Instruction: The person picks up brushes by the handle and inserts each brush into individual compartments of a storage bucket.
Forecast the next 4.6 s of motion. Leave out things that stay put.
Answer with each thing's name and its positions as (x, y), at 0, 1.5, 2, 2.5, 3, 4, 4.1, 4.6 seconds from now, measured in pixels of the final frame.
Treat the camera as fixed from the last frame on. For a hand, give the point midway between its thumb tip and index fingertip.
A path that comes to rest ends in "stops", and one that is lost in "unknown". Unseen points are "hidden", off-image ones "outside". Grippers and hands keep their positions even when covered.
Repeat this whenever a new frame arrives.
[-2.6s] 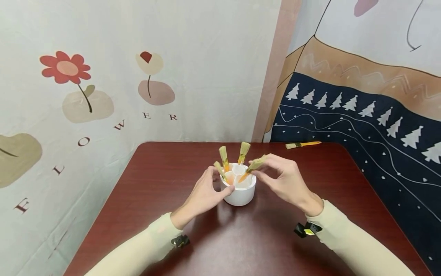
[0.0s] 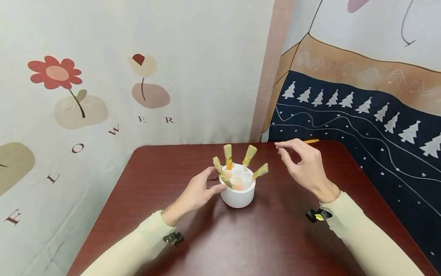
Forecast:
paintbrush with orange handle: (305, 143) (305, 143) (301, 143) (299, 149) (296, 155) (289, 156) stops
right hand: (273, 149) (288, 148) (292, 150) (293, 151) (291, 155) (283, 157) stops

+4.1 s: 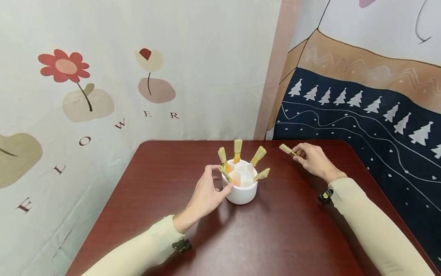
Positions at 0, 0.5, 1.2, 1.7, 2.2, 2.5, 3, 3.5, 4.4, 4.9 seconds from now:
paintbrush with orange handle: (294, 154) (293, 156) (291, 161) (289, 161) (285, 160) (284, 159) (282, 158) (279, 157) (268, 158) (257, 167)
right hand: (288, 156) (286, 156) (284, 159) (284, 160) (280, 160) (280, 160) (278, 160) (275, 160) (262, 162) (252, 170)

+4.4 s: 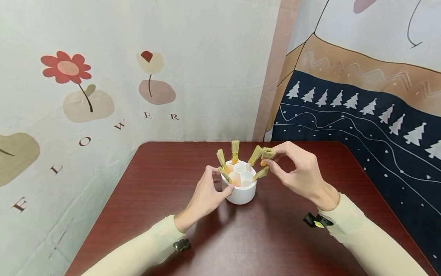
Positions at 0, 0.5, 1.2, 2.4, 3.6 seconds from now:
paintbrush with orange handle: (266, 157) (255, 166) (249, 177) (245, 184) (246, 184)
right hand: (261, 161) (251, 169) (244, 180) (240, 187) (271, 173)

